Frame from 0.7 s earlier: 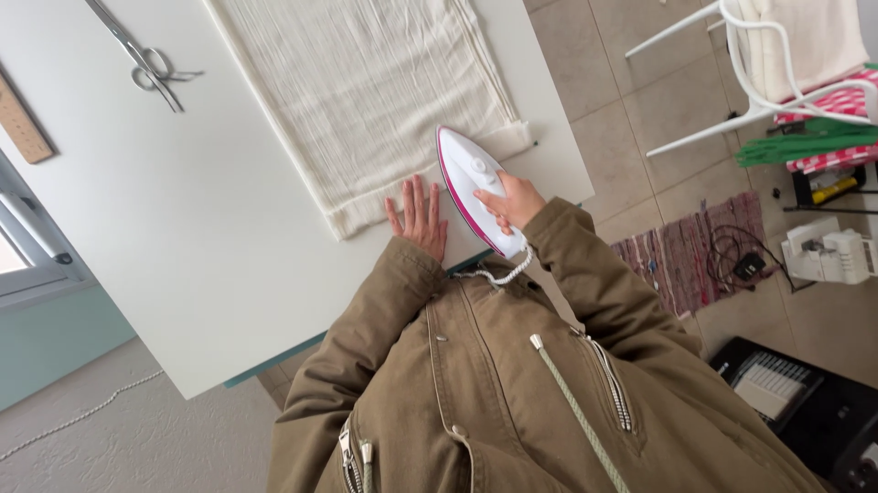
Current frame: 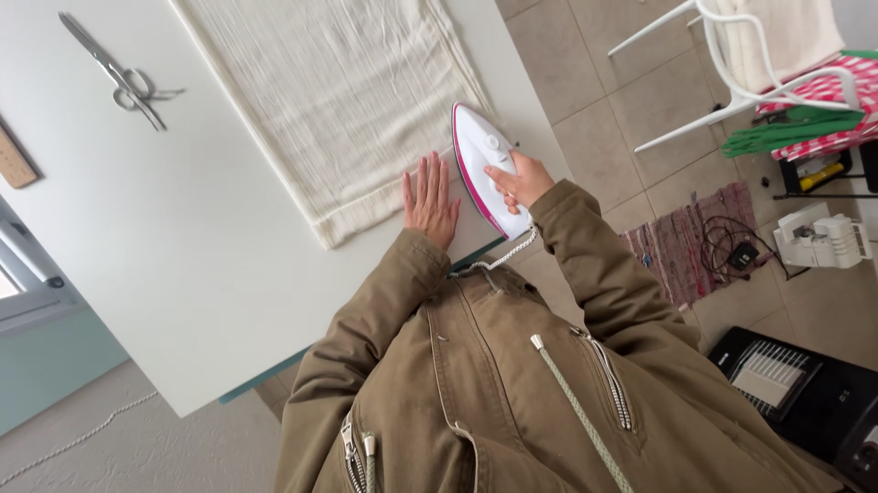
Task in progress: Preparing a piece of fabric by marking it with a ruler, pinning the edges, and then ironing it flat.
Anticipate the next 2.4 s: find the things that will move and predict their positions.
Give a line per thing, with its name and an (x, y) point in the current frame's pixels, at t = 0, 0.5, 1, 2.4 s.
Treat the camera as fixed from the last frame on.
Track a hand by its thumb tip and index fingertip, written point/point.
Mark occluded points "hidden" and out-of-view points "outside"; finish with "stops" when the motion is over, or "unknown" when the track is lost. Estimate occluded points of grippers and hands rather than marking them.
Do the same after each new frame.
white and pink clothes iron: (490, 166) (493, 159) (442, 197) (428, 195)
left hand: (457, 202)/(440, 162) (463, 200)/(443, 159) (399, 234)/(380, 199) (402, 235)/(379, 199)
right hand: (486, 171)/(490, 169) (491, 166)/(496, 167) (441, 203)/(451, 199) (426, 206)/(437, 204)

